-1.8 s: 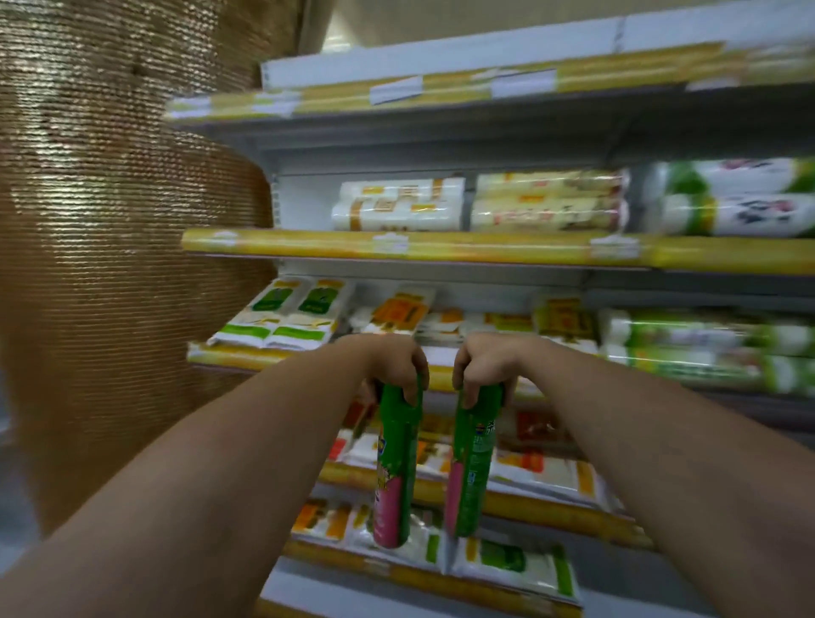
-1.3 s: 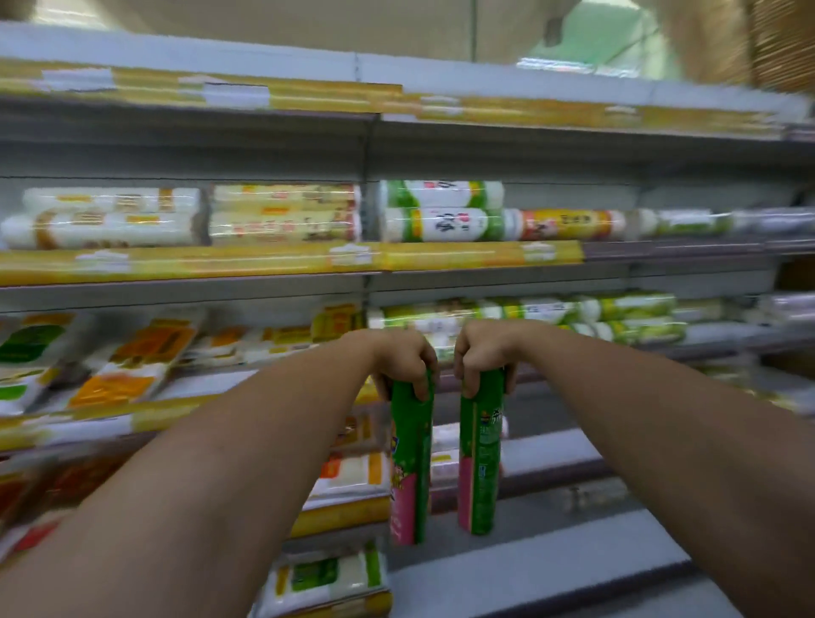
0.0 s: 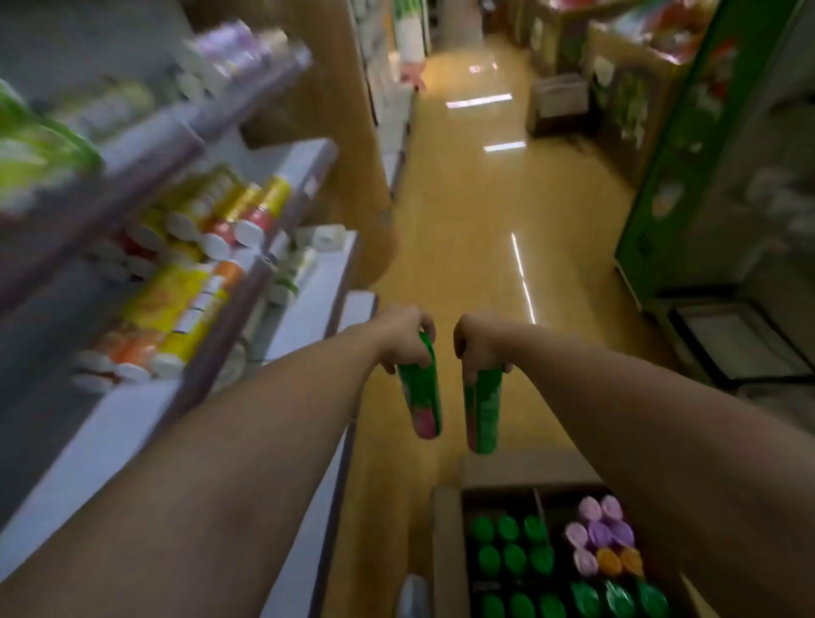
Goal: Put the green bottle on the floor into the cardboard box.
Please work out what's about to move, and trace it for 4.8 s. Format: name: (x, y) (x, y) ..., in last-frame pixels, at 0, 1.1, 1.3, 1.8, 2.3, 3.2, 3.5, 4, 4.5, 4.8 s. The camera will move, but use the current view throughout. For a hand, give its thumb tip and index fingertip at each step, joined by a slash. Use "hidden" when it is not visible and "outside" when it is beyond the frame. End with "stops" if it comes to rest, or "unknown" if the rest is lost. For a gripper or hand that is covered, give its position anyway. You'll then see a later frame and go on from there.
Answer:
green bottle with pink label: (422, 389) (516, 485) (512, 486) (513, 495) (514, 513) (526, 532) (526, 532) (526, 532) hidden hidden
green bottle with pink label: (483, 405) (534, 480) (530, 478) (523, 488) (527, 514) (552, 530) (552, 530) (552, 530) hidden hidden
left hand: (428, 361)/(428, 342) (512, 491)/(510, 482) (509, 494)/(506, 484) (518, 511)/(514, 491) (526, 528)/(514, 501) (598, 425)/(565, 376) (640, 371)/(586, 301) (710, 300)/(594, 105) unknown
right hand: (469, 384)/(467, 359) (508, 463)/(516, 449) (510, 466)/(518, 456) (524, 498)/(524, 488) (521, 529)/(527, 510) (605, 423)/(599, 379) (661, 366)/(647, 295) (737, 296)/(719, 101) unknown

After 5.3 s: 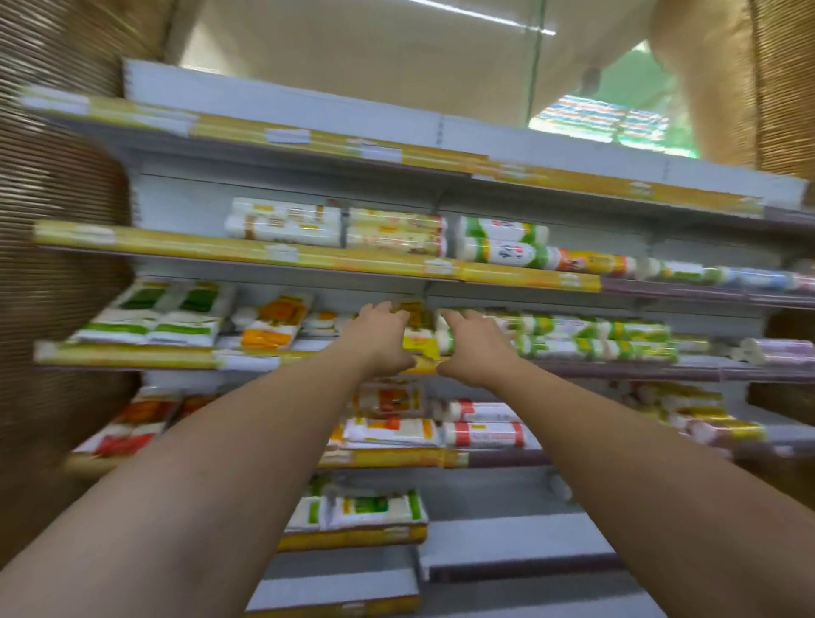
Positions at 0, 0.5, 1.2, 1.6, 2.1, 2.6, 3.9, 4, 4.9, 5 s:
green bottle with pink label: hidden hidden outside outside outside outside outside outside (220, 436) (272, 431)
left hand: (416, 360)/(403, 314) (152, 372)/(148, 330) outside outside outside outside outside outside (209, 370)/(209, 332) (260, 367)/(262, 331)
right hand: (436, 368)/(444, 316) (174, 374)/(192, 325) outside outside outside outside outside outside (217, 387)/(217, 379) (266, 382)/(269, 373)

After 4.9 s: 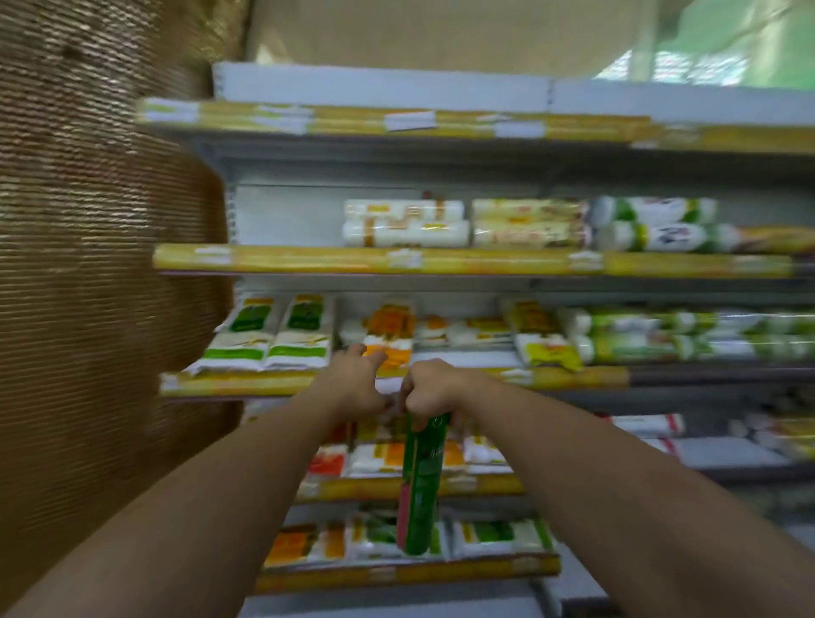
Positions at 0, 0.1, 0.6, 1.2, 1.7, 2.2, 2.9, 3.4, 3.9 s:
green bottle with pink label: (422, 479) (480, 474) (757, 494) outside outside outside outside outside outside
left hand: (397, 400)/(383, 353) (454, 396)/(439, 349) (711, 405)/(682, 367) outside outside outside outside outside outside
right hand: (416, 423)/(407, 411) (470, 416)/(463, 403) (746, 425)/(736, 416) outside outside outside outside outside outside

